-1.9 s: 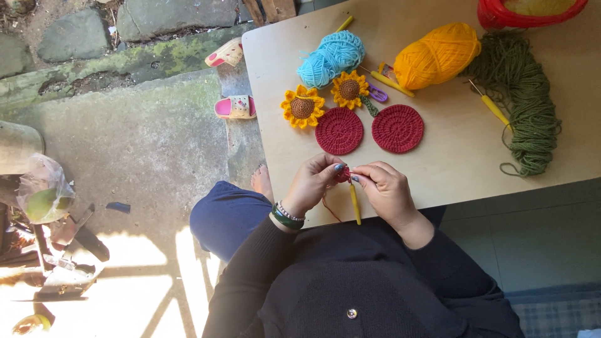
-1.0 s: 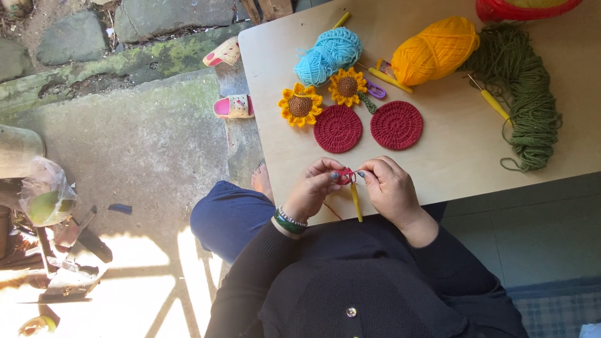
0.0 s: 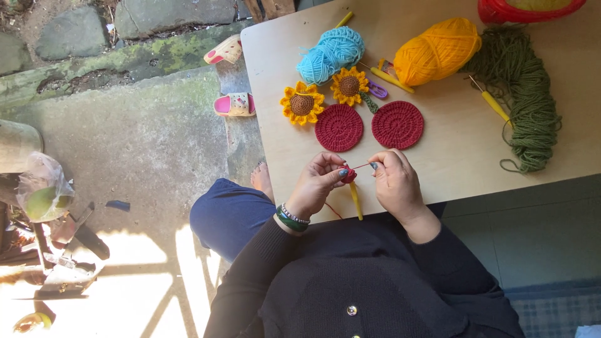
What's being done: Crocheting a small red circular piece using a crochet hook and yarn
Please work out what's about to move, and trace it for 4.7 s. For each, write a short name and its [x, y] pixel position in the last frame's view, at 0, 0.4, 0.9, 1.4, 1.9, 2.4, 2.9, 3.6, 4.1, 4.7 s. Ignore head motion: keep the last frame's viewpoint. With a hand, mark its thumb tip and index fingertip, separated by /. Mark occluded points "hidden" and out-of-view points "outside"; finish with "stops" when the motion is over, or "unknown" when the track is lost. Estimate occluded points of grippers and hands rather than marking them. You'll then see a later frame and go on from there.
small red crochet piece with yarn: [347, 175] [345, 176] [345, 171] [342, 173] [339, 178] [342, 178] [342, 177] [337, 175] [337, 178] [333, 167]
yellow-handled crochet hook: [356, 198] [356, 198] [356, 198] [356, 198] [356, 198] [356, 198] [356, 198] [356, 198] [352, 192] [364, 176]
left hand: [347, 171]/[343, 160] [347, 175]/[344, 159] [344, 171]/[342, 158] [338, 169]/[336, 154] [337, 178]/[331, 157] [340, 179]/[333, 163] [335, 174]/[328, 167] [338, 174]/[334, 164] [332, 172]/[336, 161] [346, 177]/[347, 168]
right hand: [376, 163]/[370, 163] [379, 159]/[374, 159] [363, 171]/[356, 171] [366, 166]/[366, 165] [357, 173]/[353, 174] [372, 162]/[368, 164] [377, 161]/[375, 161] [361, 178]/[357, 181] [348, 205]/[356, 189] [362, 177]/[358, 169]

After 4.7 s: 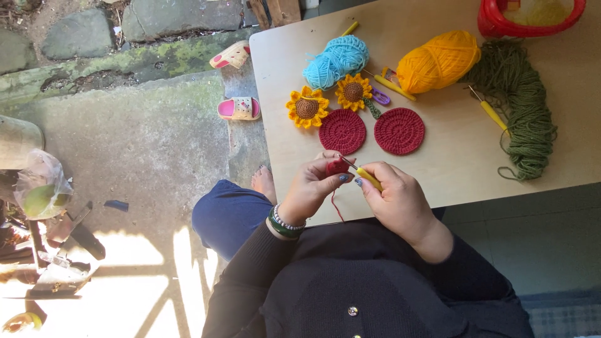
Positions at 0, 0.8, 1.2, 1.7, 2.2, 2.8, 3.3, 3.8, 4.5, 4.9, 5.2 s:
small red crochet piece with yarn: [337, 168] [350, 172] [352, 176] [351, 181] [350, 182] [352, 184] [354, 182] [357, 176] [354, 187] stops
yellow-handled crochet hook: [367, 177] [370, 180] [380, 208] [379, 208] [381, 211] [383, 211] [383, 211] [384, 211] [379, 208] stops
left hand: [349, 178]/[351, 169] [345, 168]/[347, 164] [343, 172]/[343, 169] [335, 166]/[341, 162] [337, 173]/[343, 164] [331, 189]/[336, 187] [335, 174]/[342, 167] [329, 164]/[326, 158] [347, 180]/[351, 175] [337, 170]/[342, 165] [318, 157]/[327, 163]
right hand: [364, 178]/[361, 170] [353, 178]/[355, 187] [355, 181]/[357, 190] [354, 187]/[353, 193] [353, 188]/[356, 197] [356, 190]/[356, 195] [356, 188]/[356, 194] [359, 180]/[362, 191] [359, 192]/[364, 201] stops

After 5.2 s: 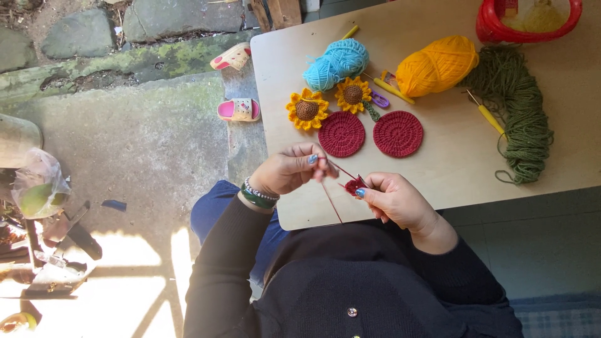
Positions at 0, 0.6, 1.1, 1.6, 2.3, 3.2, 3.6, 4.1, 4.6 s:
small red crochet piece with yarn: [355, 187] [359, 168] [357, 178] [355, 182] [353, 183] [358, 191] [360, 194] [361, 200] [354, 194]
yellow-handled crochet hook: [381, 206] [383, 203] [386, 209] [380, 208] [378, 210] hidden hidden hidden [365, 214]
left hand: [319, 158]/[327, 164] [334, 167]/[347, 138] [353, 179]/[351, 146] [353, 184]/[347, 148] [352, 183]/[345, 150] [355, 206]/[358, 207] [359, 227]/[368, 230] [358, 236]/[369, 233] [353, 195]/[330, 164]
right hand: [360, 194]/[360, 201] [361, 171]/[363, 183] [364, 166]/[363, 176] [364, 174]/[360, 180] [367, 182]/[359, 184] [368, 188]/[361, 185] [371, 202]/[364, 195] [371, 202]/[365, 195] [361, 192]/[361, 191]

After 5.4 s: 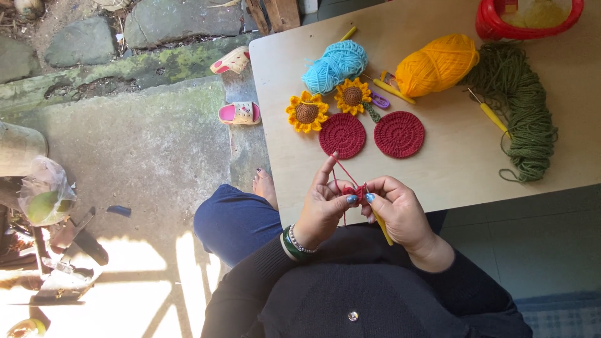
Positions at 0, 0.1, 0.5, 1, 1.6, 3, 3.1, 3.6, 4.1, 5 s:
small red crochet piece with yarn: [357, 195] [357, 196] [355, 199] [353, 192] [352, 194] [352, 196] [352, 196] [350, 198] [350, 200] [345, 184]
yellow-handled crochet hook: [380, 223] [382, 223] [367, 196] [365, 193] [387, 221] [359, 198] [358, 198] [356, 199] [388, 230] [376, 222]
left hand: [356, 198]/[334, 154] [356, 199]/[336, 155] [358, 203]/[340, 160] [355, 196]/[333, 154] [349, 194]/[329, 154] [350, 193]/[327, 153] [350, 193]/[325, 153] [345, 196]/[323, 152] [349, 199]/[334, 153] [341, 179]/[333, 167]

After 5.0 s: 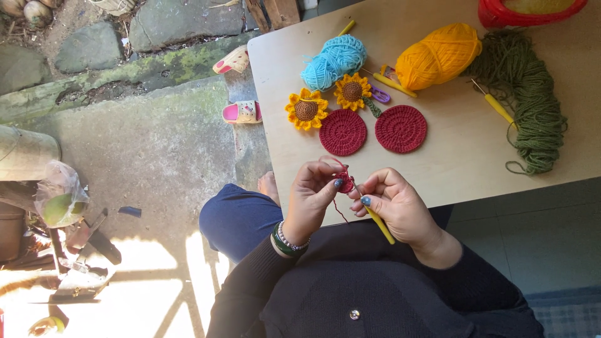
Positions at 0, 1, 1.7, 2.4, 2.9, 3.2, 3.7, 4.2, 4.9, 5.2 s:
small red crochet piece with yarn: [345, 181] [332, 183] [341, 182] [346, 180] [344, 182] [343, 179] [340, 180] [339, 181] stops
yellow-handled crochet hook: [377, 219] [383, 191] [394, 208] [396, 201] [393, 194] [392, 194] [394, 205] [388, 209] [381, 211] [380, 212]
left hand: [340, 176]/[332, 164] [335, 177]/[334, 166] [334, 182]/[307, 144] [332, 178]/[323, 150] [337, 179]/[340, 177] [339, 183]/[339, 171] [336, 184]/[335, 173] [334, 184]/[335, 174] [332, 179]/[333, 173] [333, 179]/[332, 177]
right hand: [364, 198]/[366, 186] [428, 250]/[372, 173] [385, 211]/[375, 197] [391, 201]/[379, 188] [395, 193]/[381, 182] [393, 194]/[380, 180] [388, 208]/[378, 196] [380, 210]/[371, 198] [374, 212]/[364, 197] [373, 213]/[364, 199]

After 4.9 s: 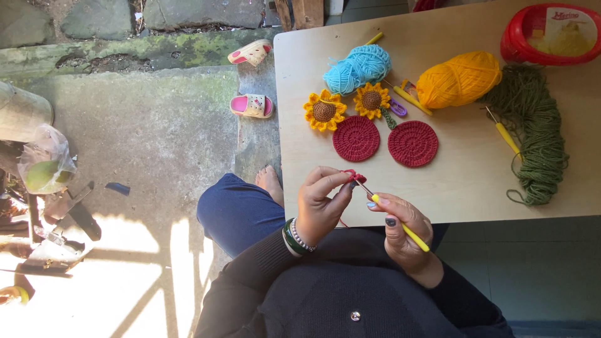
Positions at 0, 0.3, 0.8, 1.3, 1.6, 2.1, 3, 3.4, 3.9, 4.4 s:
small red crochet piece with yarn: [357, 178] [356, 179] [360, 179] [357, 181] [361, 188] [361, 196] [358, 204] [367, 183] [366, 194] [368, 195]
yellow-handled crochet hook: [396, 219] [395, 220] [395, 220] [397, 219] [396, 218] [399, 227] [414, 229] [414, 198] stops
left hand: [351, 181]/[353, 174] [352, 181]/[352, 179] [353, 182]/[353, 179] [355, 184]/[353, 185] [357, 188]/[354, 185] [352, 194]/[355, 192] [353, 197]/[354, 195] [357, 193]/[353, 178] [371, 202]/[370, 195] [376, 205]/[375, 195]
right hand: [389, 218]/[380, 203] [388, 220]/[380, 205] [387, 219]/[382, 202] [390, 219]/[385, 201] [391, 220]/[385, 202] [388, 228]/[383, 213] [403, 227]/[391, 218] [418, 193]/[404, 185] stops

